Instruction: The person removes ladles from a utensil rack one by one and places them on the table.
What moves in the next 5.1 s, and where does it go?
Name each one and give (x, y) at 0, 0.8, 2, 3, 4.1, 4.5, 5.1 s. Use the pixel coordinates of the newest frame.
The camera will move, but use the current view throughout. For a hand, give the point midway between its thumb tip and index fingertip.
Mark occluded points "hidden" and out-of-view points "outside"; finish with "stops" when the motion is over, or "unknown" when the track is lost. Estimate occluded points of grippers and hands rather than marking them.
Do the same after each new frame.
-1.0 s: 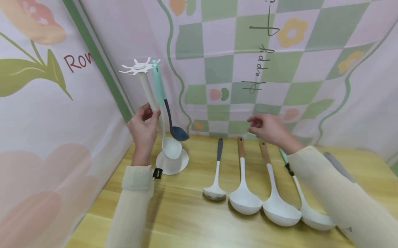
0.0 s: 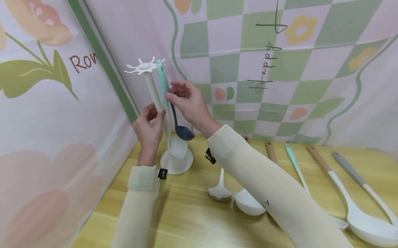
white ladle with mint handle: (168, 117) (167, 117) (212, 119) (322, 143) (395, 167) (394, 171) (335, 185)
right hand: (177, 90) (172, 89) (219, 91) (323, 111) (376, 130) (367, 138) (302, 150)

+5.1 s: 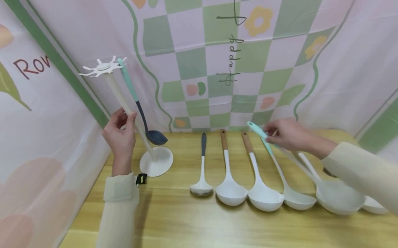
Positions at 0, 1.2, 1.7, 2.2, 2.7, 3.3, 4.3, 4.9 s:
white ladle with mint handle: (301, 166) (179, 166) (180, 168) (181, 168) (181, 169) (180, 168) stops
left hand: (138, 109) (140, 108) (139, 109) (139, 109) (139, 109) (139, 110) (133, 100) (134, 101)
right hand: (272, 137) (192, 138) (193, 143) (195, 147) (196, 147) (194, 144) (143, 93) (143, 92)

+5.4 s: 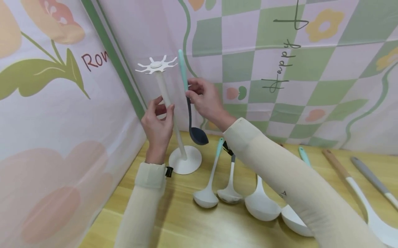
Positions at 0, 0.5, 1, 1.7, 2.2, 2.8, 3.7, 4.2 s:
navy ladle with mint handle: (188, 101) (192, 105) (196, 125) (191, 157) (189, 163) (189, 167) stops
right hand: (194, 87) (197, 90) (206, 109) (203, 140) (204, 149) (204, 152) (214, 143) (317, 125)

